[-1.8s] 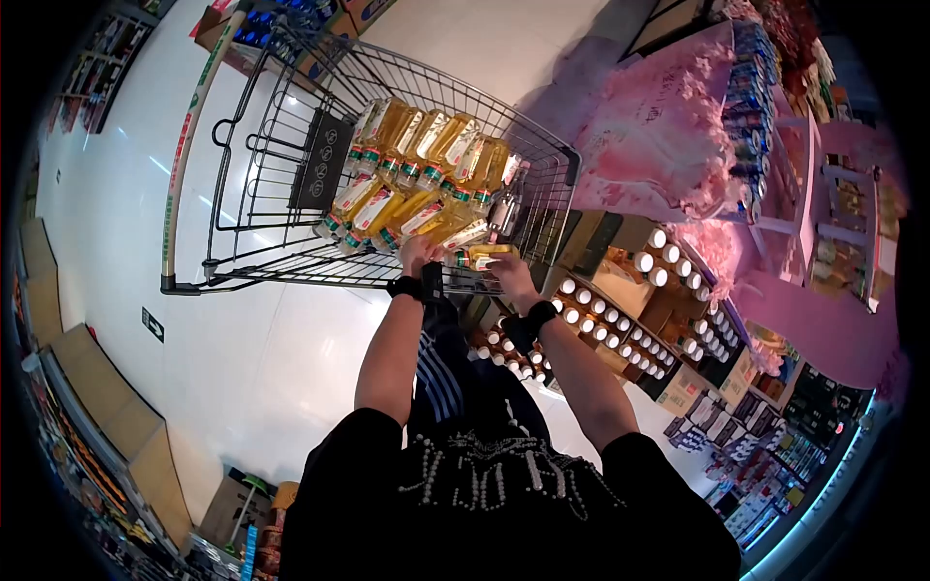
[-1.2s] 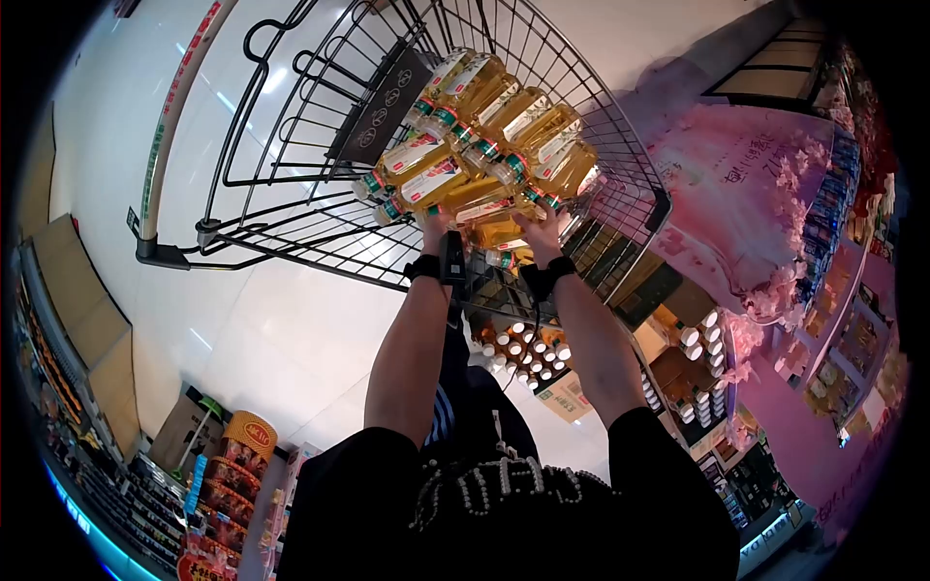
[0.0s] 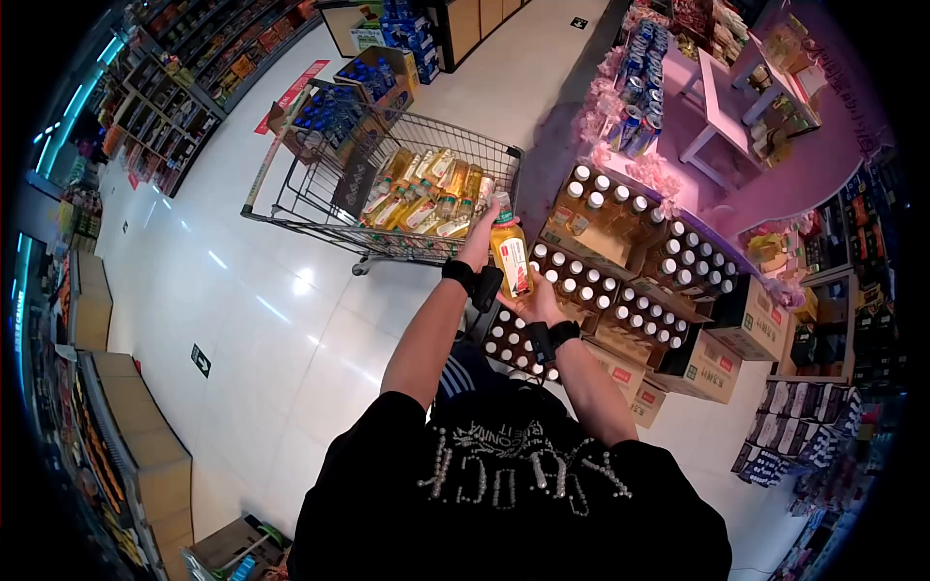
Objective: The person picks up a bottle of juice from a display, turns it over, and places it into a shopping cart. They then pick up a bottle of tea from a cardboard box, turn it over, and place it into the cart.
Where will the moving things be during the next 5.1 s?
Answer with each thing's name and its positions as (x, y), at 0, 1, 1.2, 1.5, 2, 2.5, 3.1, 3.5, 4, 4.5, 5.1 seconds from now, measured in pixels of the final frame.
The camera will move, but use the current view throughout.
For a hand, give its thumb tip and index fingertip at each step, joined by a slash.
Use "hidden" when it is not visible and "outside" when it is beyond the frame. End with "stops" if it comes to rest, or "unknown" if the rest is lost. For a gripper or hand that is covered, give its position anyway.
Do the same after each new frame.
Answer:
amber tea bottle with red-flowered label: (510, 253) (517, 259) (517, 259) (513, 252) (522, 267) (641, 310) (711, 296) (690, 294) stops
left hand: (494, 196)/(509, 203) (495, 215)/(517, 222) (495, 213)/(515, 219) (494, 207)/(511, 214) (535, 233)/(534, 239) (649, 315)/(641, 301) (707, 299)/(702, 275) (690, 303)/(680, 285) (626, 328)/(624, 327) (471, 260)/(474, 257) (399, 215)/(408, 222)
right hand: (531, 264)/(510, 263) (541, 276)/(513, 274) (539, 276)/(515, 272) (533, 266)/(511, 263) (540, 265)/(526, 266) (628, 320)/(641, 301) (709, 300)/(719, 285) (691, 296)/(700, 280) (671, 321)/(677, 311) (568, 277)/(565, 266) (488, 231)/(484, 225)

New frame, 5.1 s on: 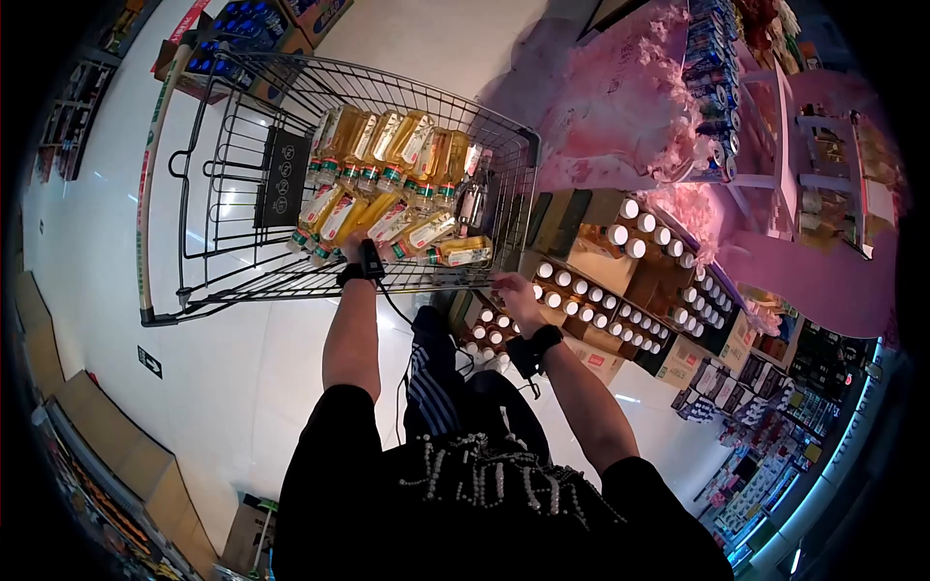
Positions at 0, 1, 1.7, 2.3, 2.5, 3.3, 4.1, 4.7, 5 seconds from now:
amber tea bottle with red-flowered label: (372, 219) (382, 220) (588, 357) (651, 429) (657, 436) (649, 429) (631, 417) (609, 406) (647, 407)
left hand: (357, 226)/(367, 227) (355, 218)/(360, 221) (580, 306)/(563, 301) (675, 412)/(679, 404) (685, 416)/(686, 410) (674, 405)/(678, 401) (653, 385)/(659, 382) (638, 368)/(629, 373) (671, 404)/(662, 395)
right hand: (501, 288)/(494, 275) (506, 299)/(503, 289) (624, 360)/(611, 348) (656, 425)/(643, 419) (662, 435)/(649, 430) (652, 430)/(640, 423) (639, 419)/(623, 411) (620, 411)/(607, 399) (624, 415)/(630, 396)

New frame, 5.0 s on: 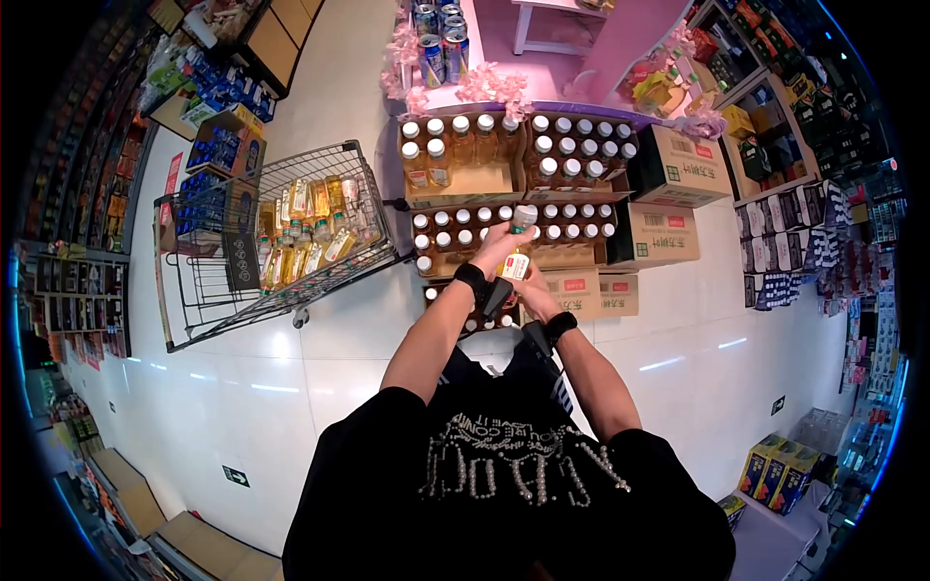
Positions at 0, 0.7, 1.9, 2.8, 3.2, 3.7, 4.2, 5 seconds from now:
amber tea bottle with red-flowered label: (517, 250) (633, 177) (611, 175) stops
yellow tea bottle with green-leaf label: (308, 203) (308, 203) (308, 203) (308, 203) (308, 203) (305, 203) (361, 224) (417, 181)
left hand: (533, 226)/(531, 229) (649, 183)/(635, 161) (472, 274)/(472, 270) (285, 235)/(293, 237) (298, 224)/(297, 229) (304, 208)/(311, 213) (324, 235)/(323, 244) (367, 120)/(396, 122)
right hand: (502, 274)/(509, 257) (627, 180)/(632, 162) (532, 236)/(527, 227) (364, 229)/(361, 230) (361, 228)/(362, 229) (361, 230)/(360, 230) (377, 188)/(376, 196) (451, 200)/(435, 197)

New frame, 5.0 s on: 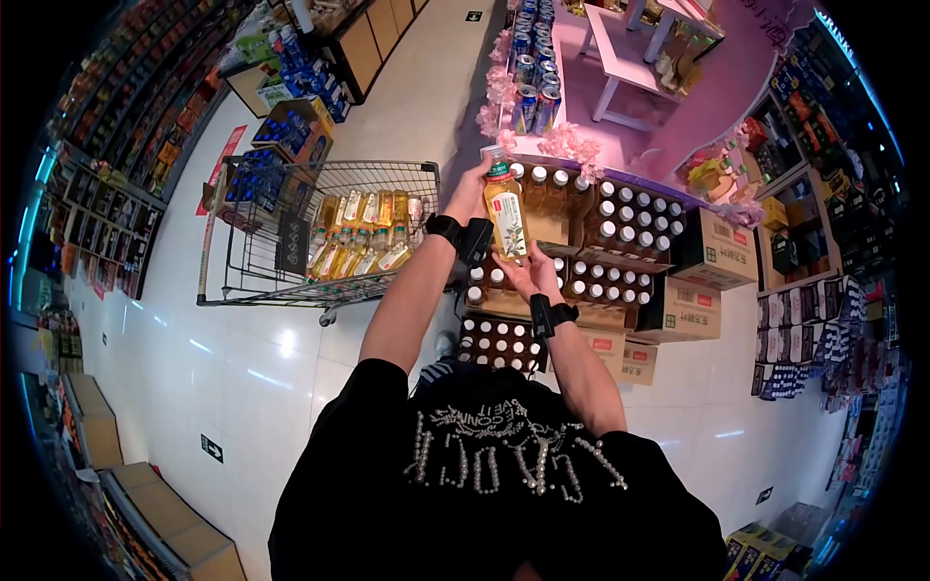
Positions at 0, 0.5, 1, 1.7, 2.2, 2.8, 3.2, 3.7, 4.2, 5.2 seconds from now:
yellow tea bottle with green-leaf label: (506, 214) (521, 205) (523, 202) (526, 228) (550, 208) (534, 207) stops
amber tea bottle with red-flowered label: hidden hidden hidden hidden (338, 267) (338, 267) (338, 267) (338, 267) (335, 260) (502, 258)
left hand: (485, 148)/(507, 157) (509, 140)/(528, 150) (509, 135)/(527, 145) (544, 198)/(540, 195) (549, 206)/(546, 185) (476, 232)/(479, 229) (368, 249)/(373, 249) (324, 262)/(334, 261) (321, 253)/(328, 256) (500, 224)/(505, 228)
right hand: (533, 238)/(518, 232) (548, 234)/(530, 229) (549, 229)/(536, 224) (542, 231)/(532, 223) (540, 206)/(547, 189) (528, 218)/(538, 207) (432, 248)/(427, 247) (402, 244)/(400, 243) (402, 247)/(401, 245) (526, 260)/(511, 257)

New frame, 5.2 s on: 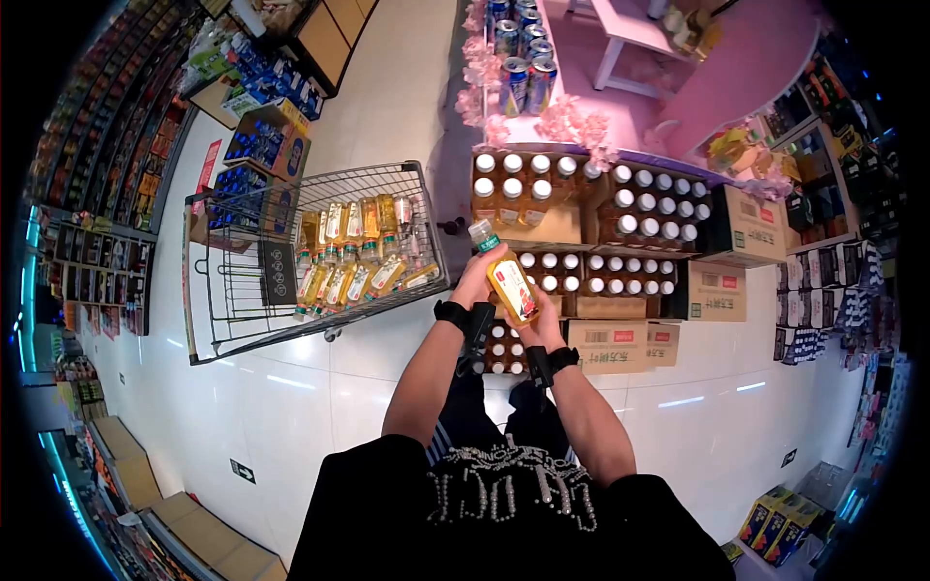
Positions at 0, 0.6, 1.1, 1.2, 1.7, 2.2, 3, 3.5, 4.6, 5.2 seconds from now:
amber tea bottle with red-flowered label: (507, 280) (600, 346) (607, 356) (607, 358) (605, 364) (619, 350) (719, 226) (704, 240) stops
left hand: (500, 244)/(506, 246) (591, 312)/(616, 322) (600, 325)/(624, 334) (599, 326)/(624, 336) (601, 334)/(627, 346) (629, 316)/(632, 321) (735, 237)/(732, 223) (712, 244)/(712, 231) (393, 310)/(396, 306) (362, 252)/(364, 254)
right hand: (536, 282)/(518, 279) (621, 355)/(605, 348) (625, 364)/(611, 355) (625, 367)/(611, 358) (624, 371)/(609, 364) (645, 357)/(628, 351) (722, 244)/(724, 232) (697, 265)/(705, 249) (503, 289)/(498, 283) (426, 268)/(424, 266)

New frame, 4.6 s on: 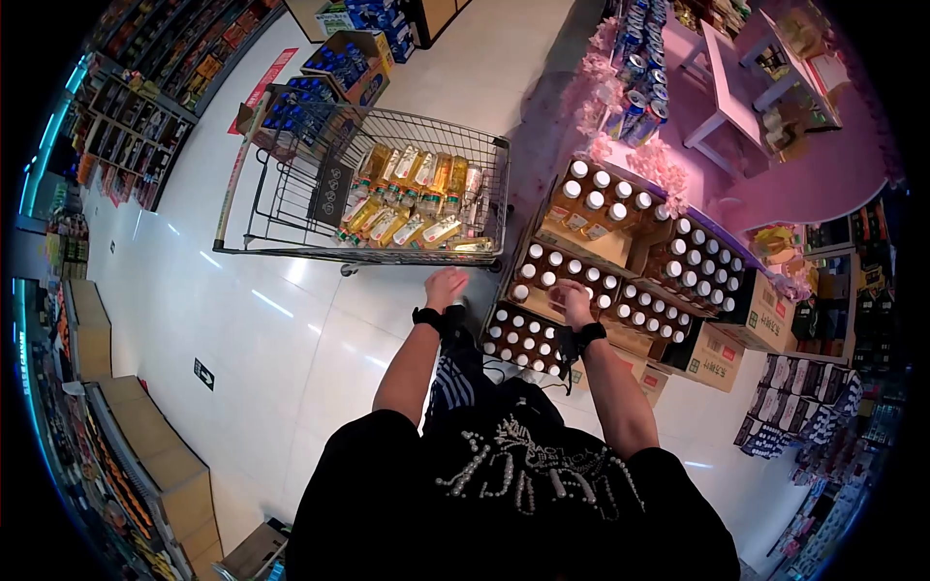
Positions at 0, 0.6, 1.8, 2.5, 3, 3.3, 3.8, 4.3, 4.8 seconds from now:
yellow tea bottle with green-leaf label: (407, 231) (405, 220) (502, 231) (594, 326) (607, 328) (602, 327) (596, 327) (648, 265) (630, 234)
left hand: (451, 266)/(453, 263) (425, 202)/(425, 205) (479, 245)/(478, 244) (584, 250)/(598, 254) (606, 261)/(618, 264) (602, 260)/(612, 263) (612, 298)/(610, 286) (648, 280)/(653, 246) (621, 251)/(614, 231)
right hand: (561, 283)/(558, 277) (495, 239)/(493, 236) (546, 224)/(534, 227) (610, 340)/(597, 328) (617, 347)/(607, 332) (614, 345)/(602, 332) (603, 338)/(593, 325) (622, 268)/(639, 254) (621, 237)/(635, 223)

